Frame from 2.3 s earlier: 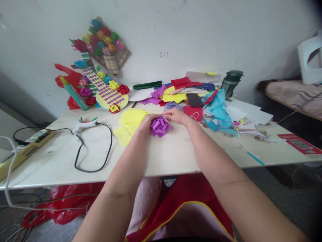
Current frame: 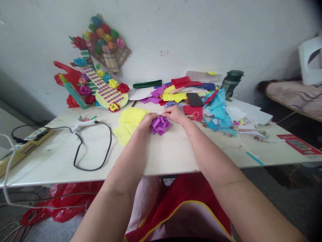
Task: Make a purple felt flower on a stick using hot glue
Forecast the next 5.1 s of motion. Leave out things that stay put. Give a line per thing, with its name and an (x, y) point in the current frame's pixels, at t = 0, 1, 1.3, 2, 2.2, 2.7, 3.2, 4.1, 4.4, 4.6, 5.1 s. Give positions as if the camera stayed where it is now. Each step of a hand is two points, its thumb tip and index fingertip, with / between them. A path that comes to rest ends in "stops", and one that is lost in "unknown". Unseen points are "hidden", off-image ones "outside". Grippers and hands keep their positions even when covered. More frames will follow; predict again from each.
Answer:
purple craft flower: (160, 125) (160, 125) (160, 125) (160, 125) (160, 125) (161, 120) (162, 118) (157, 115) (154, 114) (153, 113) (158, 113)
thin wooden stick: (163, 114) (162, 115) (162, 115) (163, 115) (163, 115) (163, 112) (164, 110) (168, 109) (169, 108) (168, 105) (167, 102)
left hand: (161, 116)/(158, 119) (160, 117)/(157, 119) (159, 117)/(158, 119) (159, 117)/(160, 117) (160, 111)/(159, 117) (154, 105)/(160, 112) (156, 105)/(162, 113) (159, 115)/(155, 113) (156, 113)/(153, 111) (154, 111)/(152, 109) (152, 105)/(157, 107)
right hand: (162, 115)/(160, 116) (162, 116)/(161, 117) (163, 116)/(164, 120) (163, 117)/(160, 118) (163, 117)/(160, 117) (163, 113)/(160, 113) (166, 110)/(163, 110) (165, 108)/(163, 109) (166, 108)/(165, 108) (165, 108)/(165, 109) (165, 108)/(166, 111)

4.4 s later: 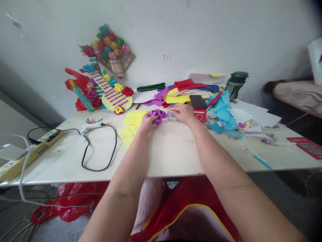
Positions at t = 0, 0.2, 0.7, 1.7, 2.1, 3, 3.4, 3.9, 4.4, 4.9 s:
purple craft flower: (158, 116) (157, 115) (161, 116) (165, 124) (166, 127) (164, 124) (164, 123) (164, 124) stops
thin wooden stick: (172, 110) (171, 108) (170, 105) (168, 113) (168, 115) (167, 113) (166, 112) (165, 112) (166, 114) (165, 115)
left hand: (160, 116)/(157, 114) (158, 113)/(155, 112) (156, 108)/(160, 110) (156, 107)/(164, 116) (162, 117)/(162, 118) (161, 116)/(159, 117) (161, 116)/(159, 117) (162, 116)/(160, 117) (163, 116)/(162, 118) (164, 116)/(163, 118)
right hand: (169, 110)/(168, 110) (168, 111)/(169, 111) (168, 111)/(169, 114) (167, 115)/(168, 117) (165, 117)/(167, 119) (167, 113)/(170, 117) (166, 114)/(165, 115) (166, 112)/(167, 116) (165, 115)/(163, 115) (165, 117)/(161, 116)

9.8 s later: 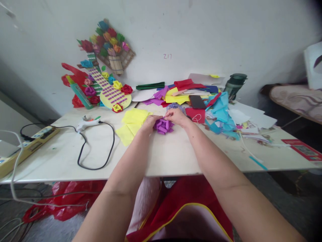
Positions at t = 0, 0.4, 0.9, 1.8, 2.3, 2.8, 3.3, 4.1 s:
purple craft flower: (164, 126) (164, 125) (164, 124) (164, 123) (164, 123) (164, 122) (164, 123) (159, 116)
thin wooden stick: (166, 116) (165, 116) (166, 115) (165, 115) (166, 116) (166, 115) (167, 115) (173, 106)
right hand: (164, 119)/(164, 118) (165, 117)/(164, 118) (166, 117)/(162, 118) (166, 117)/(163, 118) (167, 117)/(164, 118) (167, 116)/(165, 117) (167, 116)/(164, 117) (171, 112)/(171, 112)

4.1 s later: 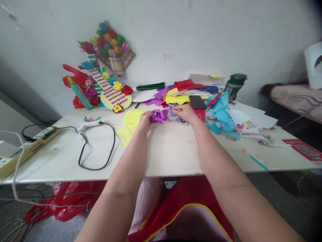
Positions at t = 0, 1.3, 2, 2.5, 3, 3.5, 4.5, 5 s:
purple craft flower: (159, 116) (168, 112) (162, 121) (156, 123) stops
thin wooden stick: (173, 106) (176, 103) (168, 111) (165, 112) (172, 102) (153, 110) (78, 131) (117, 108)
left hand: (154, 113)/(154, 113) (154, 110)/(159, 108) (159, 111)/(161, 113) (158, 122)/(155, 116) (134, 107)/(130, 105) (144, 119)/(144, 121) (74, 125)/(81, 126) (97, 107)/(104, 109)
right hand: (171, 112)/(172, 112) (171, 107)/(173, 112) (167, 114)/(169, 118) (164, 115)/(164, 114) (172, 107)/(169, 107) (155, 116)/(155, 121) (96, 126)/(95, 125) (119, 110)/(120, 113)

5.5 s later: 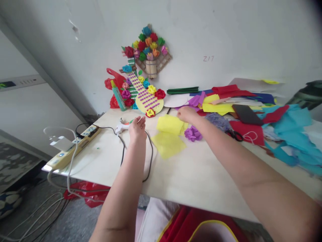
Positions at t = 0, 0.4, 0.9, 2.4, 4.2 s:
purple craft flower: (193, 134) (193, 134) (193, 134) (195, 133) (199, 128)
white corded hot glue gun: (124, 126) (127, 127) (133, 107) (218, 119) (235, 118)
left hand: (137, 118)/(140, 118) (117, 123)/(119, 121) (104, 121)/(109, 118) (195, 129)/(188, 123) (198, 130)/(195, 124)
right hand: (179, 116)/(178, 117) (133, 129)/(130, 125) (135, 114)/(135, 111) (206, 127)/(206, 122) (214, 118)/(210, 116)

